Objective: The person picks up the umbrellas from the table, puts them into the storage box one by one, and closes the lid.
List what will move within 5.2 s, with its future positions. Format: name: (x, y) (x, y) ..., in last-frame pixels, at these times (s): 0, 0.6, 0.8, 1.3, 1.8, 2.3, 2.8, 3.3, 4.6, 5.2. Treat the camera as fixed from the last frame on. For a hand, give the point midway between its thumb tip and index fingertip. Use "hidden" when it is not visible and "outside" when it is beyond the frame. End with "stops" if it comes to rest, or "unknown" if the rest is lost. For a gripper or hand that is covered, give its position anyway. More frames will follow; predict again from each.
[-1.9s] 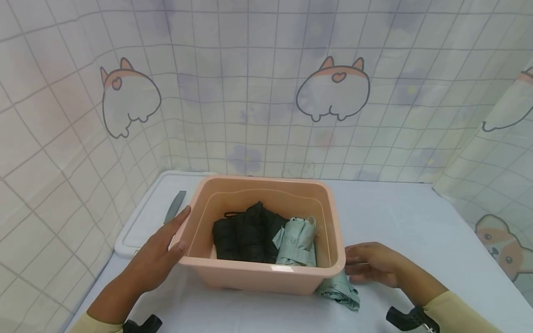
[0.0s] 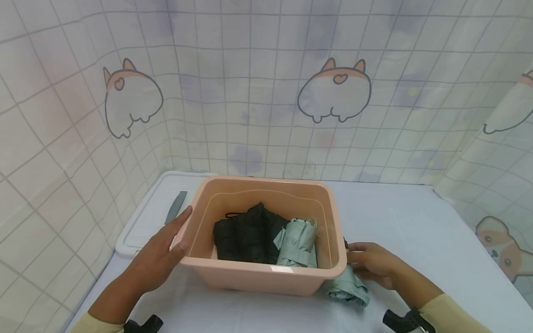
mint green folded umbrella with black band: (346, 276) (357, 259) (359, 253) (364, 245) (370, 234) (371, 225) (362, 217) (343, 213) (277, 237) (277, 237)
right hand: (338, 248) (353, 237) (357, 233) (364, 227) (371, 216) (374, 206) (364, 200) (344, 195) (319, 195) (334, 205)

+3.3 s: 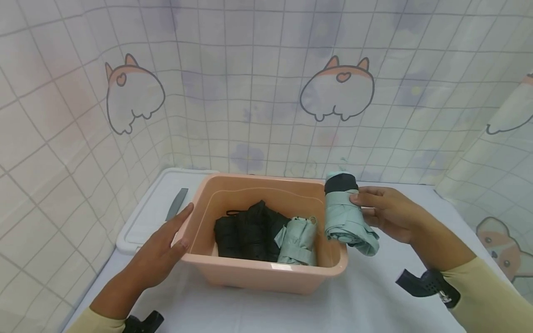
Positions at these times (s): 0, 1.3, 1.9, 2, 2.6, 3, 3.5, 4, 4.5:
mint green folded umbrella with black band: (345, 212) (279, 235) stops
left hand: (196, 217) (195, 217) (196, 217) (196, 217) (196, 217) (194, 216) (185, 209) (173, 209) (174, 208)
right hand: (346, 194) (321, 194) (335, 204) (338, 207) (337, 242) (336, 266) stops

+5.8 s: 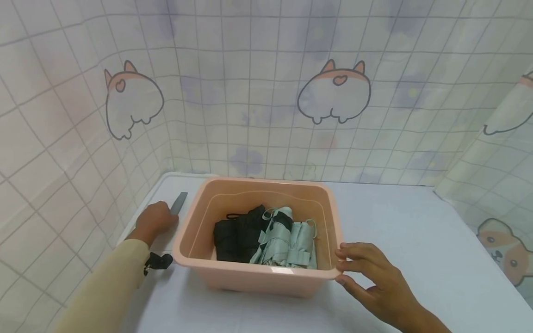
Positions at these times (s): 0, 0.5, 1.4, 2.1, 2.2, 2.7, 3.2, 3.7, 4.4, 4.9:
white box lid with gray handle: (171, 214) (169, 215) (166, 210) (161, 201) (160, 200) (157, 194) (150, 187) (143, 182) (154, 184) (165, 184)
left hand: (174, 219) (172, 219) (169, 215) (165, 207) (164, 205) (161, 200) (155, 193) (148, 186) (159, 185) (170, 183)

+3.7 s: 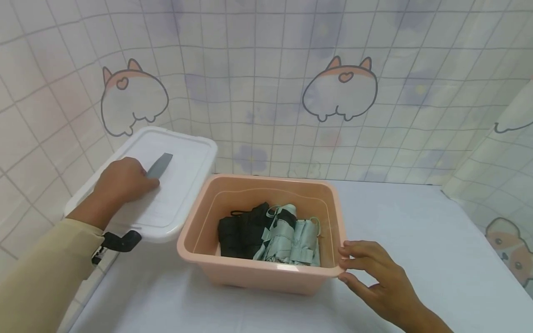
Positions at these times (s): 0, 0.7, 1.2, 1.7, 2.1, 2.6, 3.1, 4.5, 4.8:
white box lid with gray handle: (147, 179) (159, 181) (169, 181) (180, 184) (185, 183) (195, 184) (203, 186) (225, 191) (230, 192)
left hand: (153, 184) (164, 182) (175, 181) (186, 182) (191, 180) (201, 181) (208, 184) (229, 189) (231, 191)

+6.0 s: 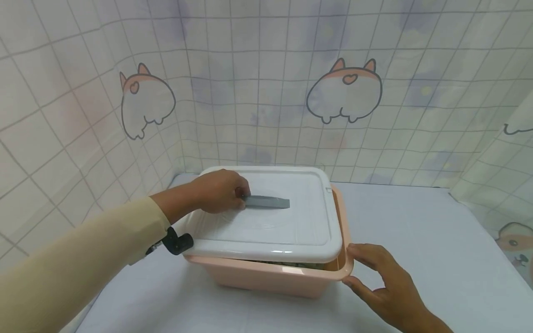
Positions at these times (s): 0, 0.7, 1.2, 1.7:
white box lid with gray handle: (252, 203) (259, 211) (262, 214) (262, 215)
left hand: (247, 202) (254, 208) stops
right hand: (344, 259) (346, 260) (343, 267) (342, 270)

